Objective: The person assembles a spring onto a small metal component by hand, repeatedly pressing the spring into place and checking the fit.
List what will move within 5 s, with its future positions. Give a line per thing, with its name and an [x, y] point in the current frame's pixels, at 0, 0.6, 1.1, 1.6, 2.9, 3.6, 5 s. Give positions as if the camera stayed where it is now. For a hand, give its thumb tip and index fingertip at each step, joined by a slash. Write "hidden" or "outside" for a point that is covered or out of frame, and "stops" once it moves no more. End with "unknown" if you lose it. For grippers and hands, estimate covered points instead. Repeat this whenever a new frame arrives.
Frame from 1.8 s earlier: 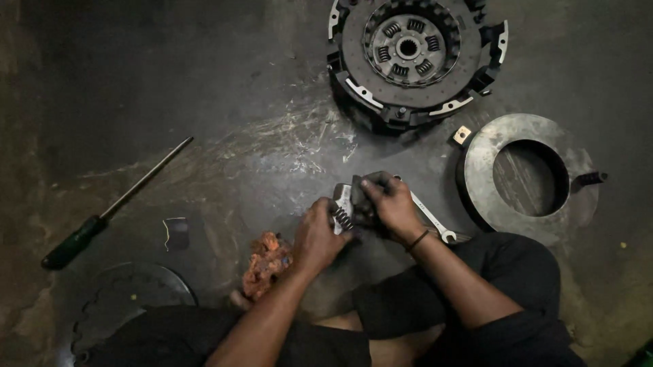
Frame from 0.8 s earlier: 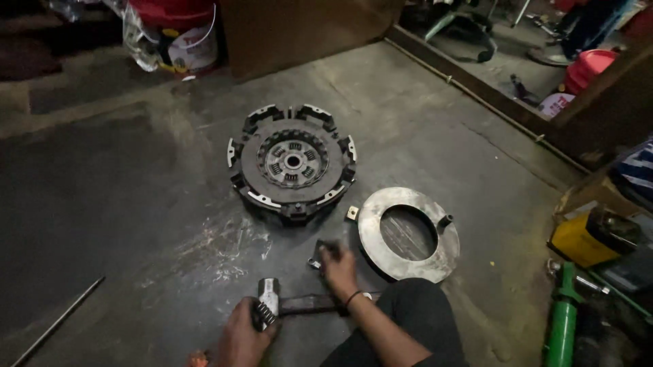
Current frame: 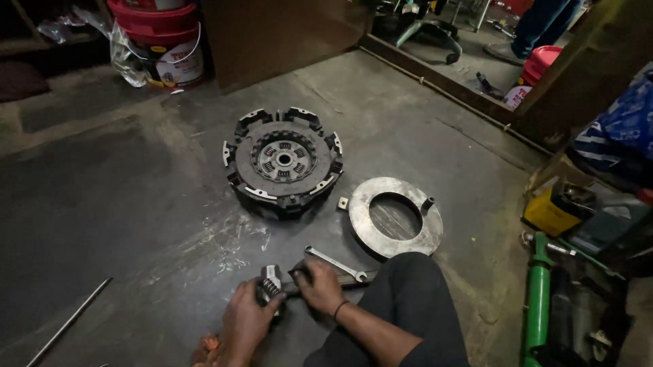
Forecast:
small dark piece of sandpaper: [300, 272] [298, 267] [300, 254] [321, 250] [307, 259] [307, 260] [277, 277]
right hand: [296, 274]/[300, 269] [296, 265]/[299, 263] [297, 253]/[293, 254] [316, 242]/[308, 251] [305, 252]/[297, 262] [308, 253]/[305, 258] [277, 284]/[268, 276]

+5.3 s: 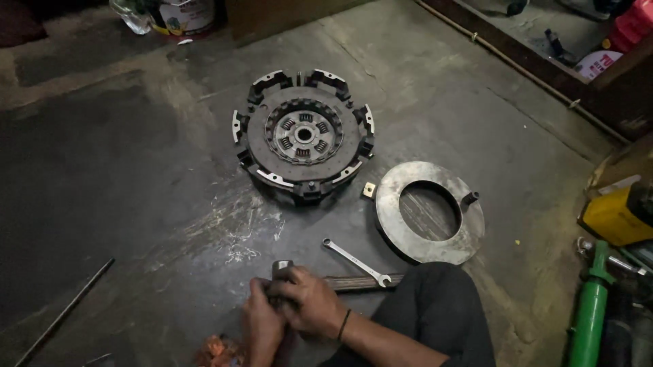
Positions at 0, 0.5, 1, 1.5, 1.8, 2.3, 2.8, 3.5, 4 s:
metal coil spring: [278, 294] [273, 293] [274, 298] [270, 300] [255, 295] [274, 284] [271, 295] [269, 311] [271, 308]
small dark piece of sandpaper: [288, 280] [289, 279] [289, 278] [283, 289] [299, 268] [289, 275] [282, 288] hidden hidden
left hand: [285, 296]/[268, 284] [282, 299]/[264, 287] [285, 299]/[266, 285] [263, 291]/[270, 299] [234, 297]/[236, 293] [258, 282]/[254, 285] [255, 279]/[258, 301] [252, 290]/[257, 301] [251, 288]/[255, 298]
right hand: [282, 305]/[270, 290] [282, 303]/[281, 278] [283, 296]/[288, 277] [280, 301]/[281, 283] [306, 271]/[297, 268] [290, 266]/[279, 272] [285, 291]/[276, 284] [275, 294]/[276, 298] [282, 295]/[274, 292]

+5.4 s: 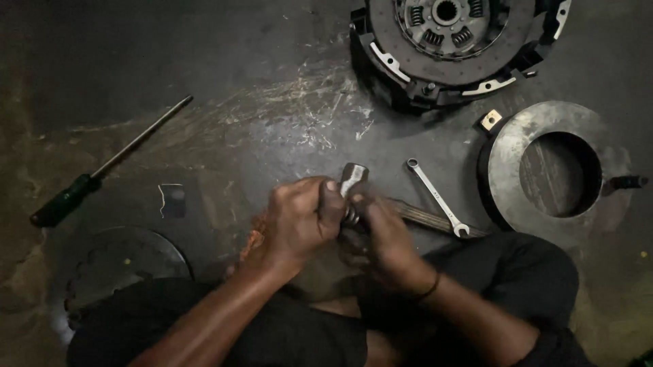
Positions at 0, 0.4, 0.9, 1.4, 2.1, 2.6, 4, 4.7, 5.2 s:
metal coil spring: [351, 215] [362, 229] [367, 220] [355, 215] [361, 221] [351, 228] hidden [356, 223] hidden
left hand: [336, 181]/[333, 196] [351, 213]/[336, 205] [354, 208]/[344, 194] [348, 188]/[341, 198] [355, 194]/[346, 201] [351, 194]/[339, 208] [348, 185]/[341, 201] [346, 185]/[337, 203] [340, 182]/[336, 200]
right hand: [365, 202]/[352, 208] [379, 197]/[367, 209] [376, 202]/[360, 204] [370, 210]/[371, 200] [377, 199]/[354, 203] [366, 221]/[368, 216] [361, 223]/[360, 209] [365, 206]/[346, 203] [359, 211]/[357, 205]

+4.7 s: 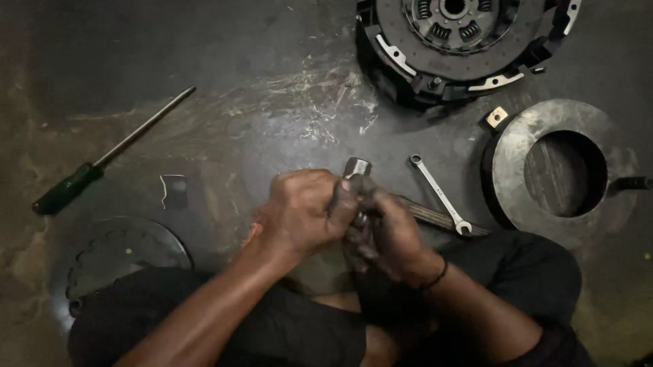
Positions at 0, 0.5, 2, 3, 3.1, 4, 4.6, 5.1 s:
small dark piece of sandpaper: hidden hidden hidden [388, 193] [409, 184] hidden hidden hidden
left hand: [349, 180]/[341, 198] [344, 177]/[339, 196] [350, 185]/[343, 197] [345, 178]/[340, 190] [345, 179]/[340, 189] [350, 187]/[342, 201] [355, 193]/[342, 208] [349, 186]/[342, 199]
right hand: [369, 202]/[350, 199] [363, 206]/[360, 201] [367, 208]/[365, 208] [416, 167]/[397, 174] [442, 151]/[422, 162] [363, 219]/[362, 205] [366, 213]/[365, 204] [367, 213]/[361, 207]

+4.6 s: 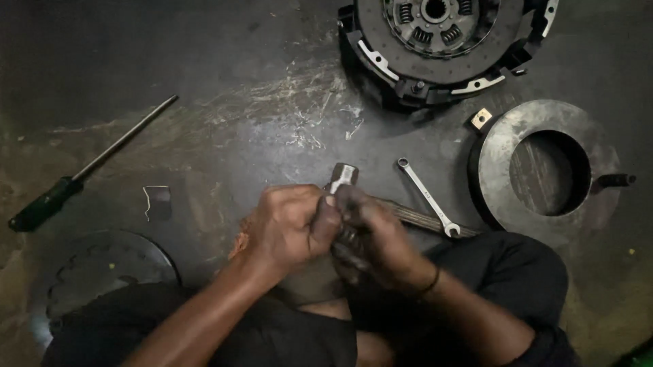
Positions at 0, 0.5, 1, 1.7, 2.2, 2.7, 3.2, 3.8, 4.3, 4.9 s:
metal coil spring: [346, 234] hidden hidden [354, 235] [358, 234] [357, 240] [357, 246] [355, 242] [323, 209] [324, 198]
small dark piece of sandpaper: hidden hidden hidden hidden hidden hidden hidden [364, 206] [364, 183] [361, 183]
left hand: [341, 198]/[329, 213] [335, 190]/[329, 203] [333, 194]/[327, 213] [340, 218]/[330, 214] [343, 223]/[322, 222] [348, 226]/[320, 215] [345, 233]/[333, 219] [348, 235]/[331, 217] [307, 184]/[303, 199] [308, 174]/[299, 187]
right hand: [353, 216]/[352, 208] [354, 217]/[348, 211] [349, 217]/[343, 219] [362, 202]/[347, 208] [363, 185]/[345, 185] [360, 236]/[351, 215] [359, 215]/[348, 214] [378, 184]/[362, 197] [406, 160]/[353, 171] [375, 176]/[347, 174]

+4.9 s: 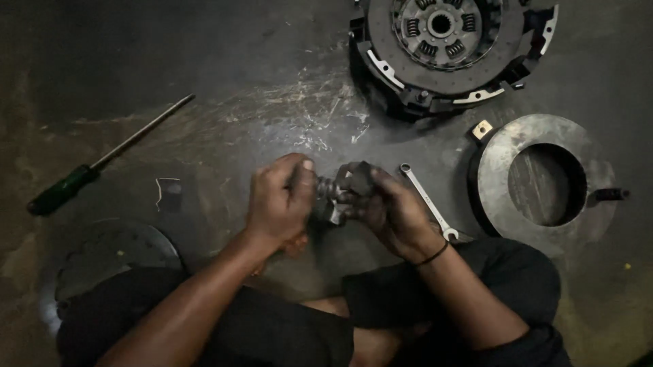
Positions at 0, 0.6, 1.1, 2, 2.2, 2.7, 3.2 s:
metal coil spring: [325, 189] [337, 193] [340, 183] [338, 163] [332, 162] [321, 175] [332, 191]
small dark piece of sandpaper: [361, 178] [357, 191] [363, 176] [366, 174] [366, 174] [358, 182] [357, 177]
left hand: [311, 164]/[302, 177] [327, 176]/[308, 182] [333, 179]/[321, 174] [337, 186]/[325, 161] [333, 185]/[322, 138] [338, 190]/[308, 162] [330, 202]/[324, 173]
right hand: [375, 172]/[349, 170] [353, 189]/[348, 181] [366, 173]/[358, 173] [370, 170]/[366, 166] [368, 171]/[365, 167] [363, 179]/[364, 170] [359, 180]/[354, 166]

